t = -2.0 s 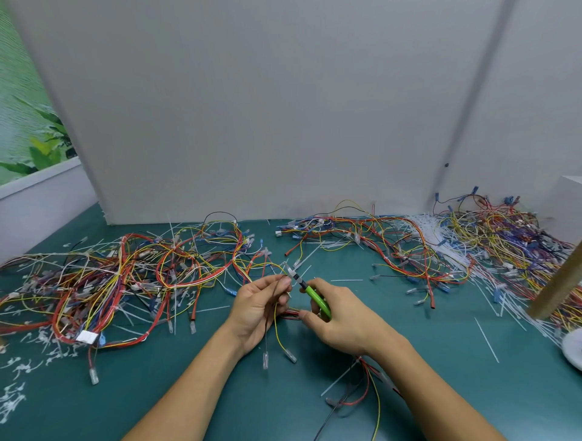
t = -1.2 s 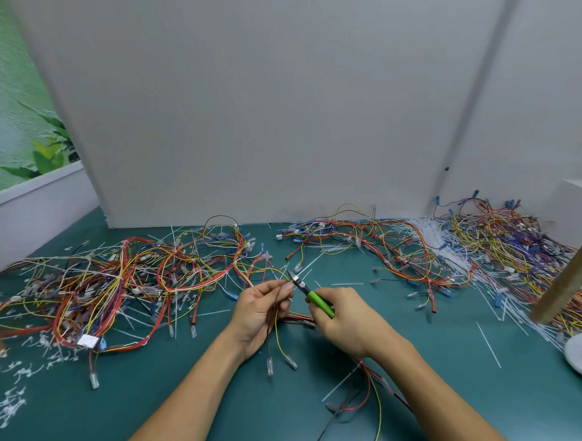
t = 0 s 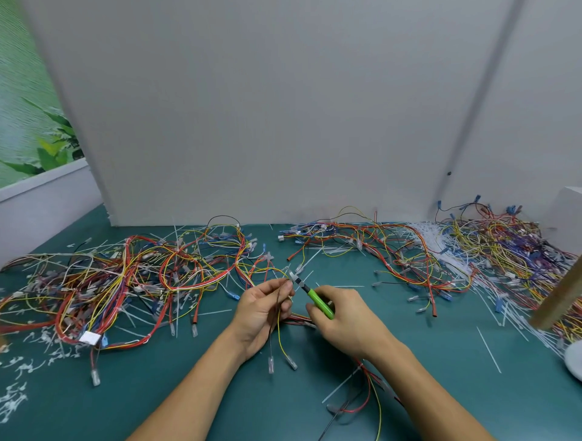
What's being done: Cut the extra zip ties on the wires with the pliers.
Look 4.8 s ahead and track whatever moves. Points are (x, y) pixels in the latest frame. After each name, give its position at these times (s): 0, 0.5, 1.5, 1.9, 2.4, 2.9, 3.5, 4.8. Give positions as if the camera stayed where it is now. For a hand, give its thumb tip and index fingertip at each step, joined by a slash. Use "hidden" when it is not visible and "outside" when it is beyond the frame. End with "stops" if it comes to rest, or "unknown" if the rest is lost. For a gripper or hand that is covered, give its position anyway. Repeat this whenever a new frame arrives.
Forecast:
right hand: (308, 303)/(315, 312) (313, 303)/(326, 320) (313, 302)/(327, 320) (314, 304)/(321, 318) (311, 305)/(318, 313) (314, 303)/(320, 317) (300, 305)/(317, 315) (315, 303)/(332, 320)

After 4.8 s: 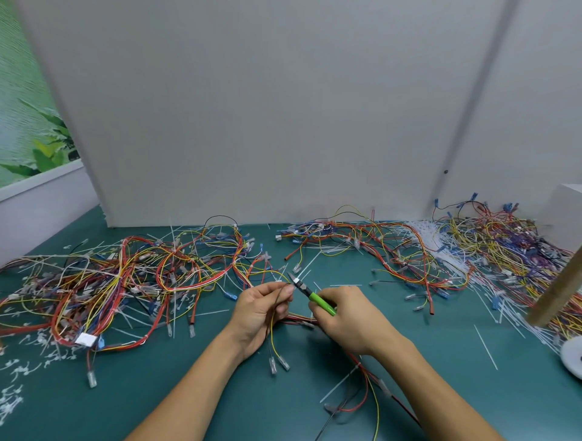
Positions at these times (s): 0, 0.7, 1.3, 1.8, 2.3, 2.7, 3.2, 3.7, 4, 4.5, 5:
right hand: (312, 303)/(329, 318) (310, 304)/(323, 317) (310, 303)/(327, 319) (306, 303)/(316, 311) (309, 303)/(323, 320) (308, 303)/(315, 312) (312, 304)/(325, 321) (306, 304)/(312, 314) (310, 304)/(318, 319) (308, 304)/(321, 317) (309, 304)/(324, 319)

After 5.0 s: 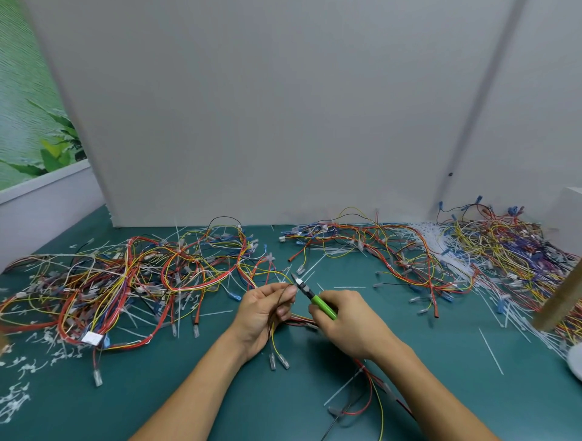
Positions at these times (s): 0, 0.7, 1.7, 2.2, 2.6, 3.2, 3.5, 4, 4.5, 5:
right hand: (313, 306)/(328, 321) (302, 314)/(312, 316) (311, 313)/(323, 322) (314, 304)/(334, 321) (312, 304)/(327, 318) (312, 305)/(328, 320) (312, 306)/(323, 315) (313, 305)/(327, 320) stops

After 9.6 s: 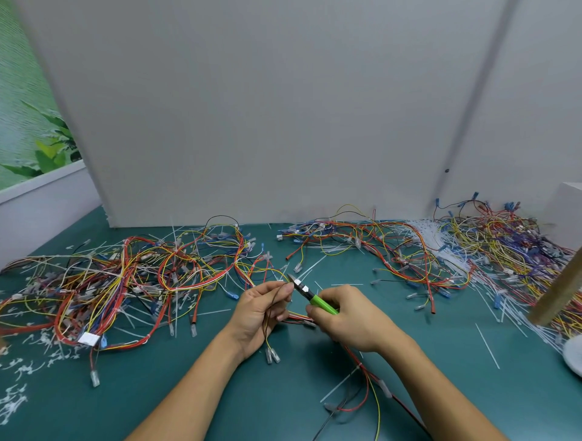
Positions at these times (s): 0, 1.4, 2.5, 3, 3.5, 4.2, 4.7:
green-handled cutting pliers: (316, 301) (316, 301) (321, 291) (329, 288) (320, 302) (336, 274) (315, 291)
red, yellow and black wire harness: (292, 317) (292, 317) (292, 318) (293, 317) (291, 317) (302, 289) (301, 296)
left hand: (292, 289)/(293, 291) (292, 289)/(293, 290) (287, 284)/(288, 286) (281, 279)/(282, 278) (260, 276)/(267, 273) (296, 288)/(306, 302) (296, 287)/(301, 285)
right hand: (308, 306)/(326, 320) (306, 305)/(321, 317) (314, 296)/(329, 312) (321, 290)/(332, 304) (314, 324)/(324, 312) (318, 280)/(325, 277) (300, 298)/(308, 304)

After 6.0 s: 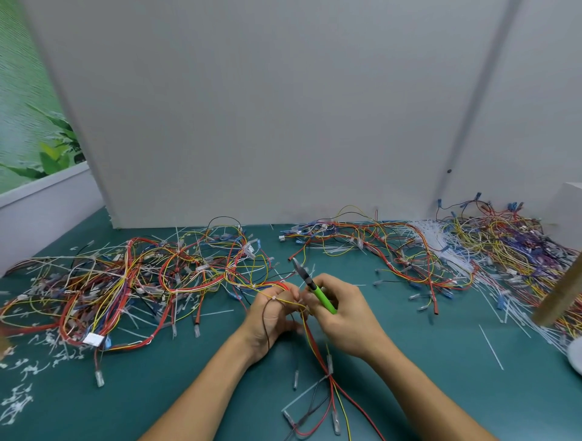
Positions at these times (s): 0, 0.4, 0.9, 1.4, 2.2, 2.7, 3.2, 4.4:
green-handled cutting pliers: (318, 292) (323, 289) (343, 273) (349, 278) (336, 293) (332, 298) (328, 300) (327, 310)
left hand: (303, 296)/(300, 300) (303, 296)/(301, 299) (310, 298)/(308, 296) (302, 290)/(298, 287) (297, 286)/(296, 291) (296, 286)/(295, 289) (298, 288)/(294, 291) (306, 293)/(299, 296)
right hand: (301, 292)/(305, 300) (306, 291)/(308, 300) (327, 276)/(328, 285) (338, 275)/(339, 282) (335, 300)/(332, 296) (330, 303)/(326, 299) (322, 304)/(327, 308) (321, 319)/(327, 330)

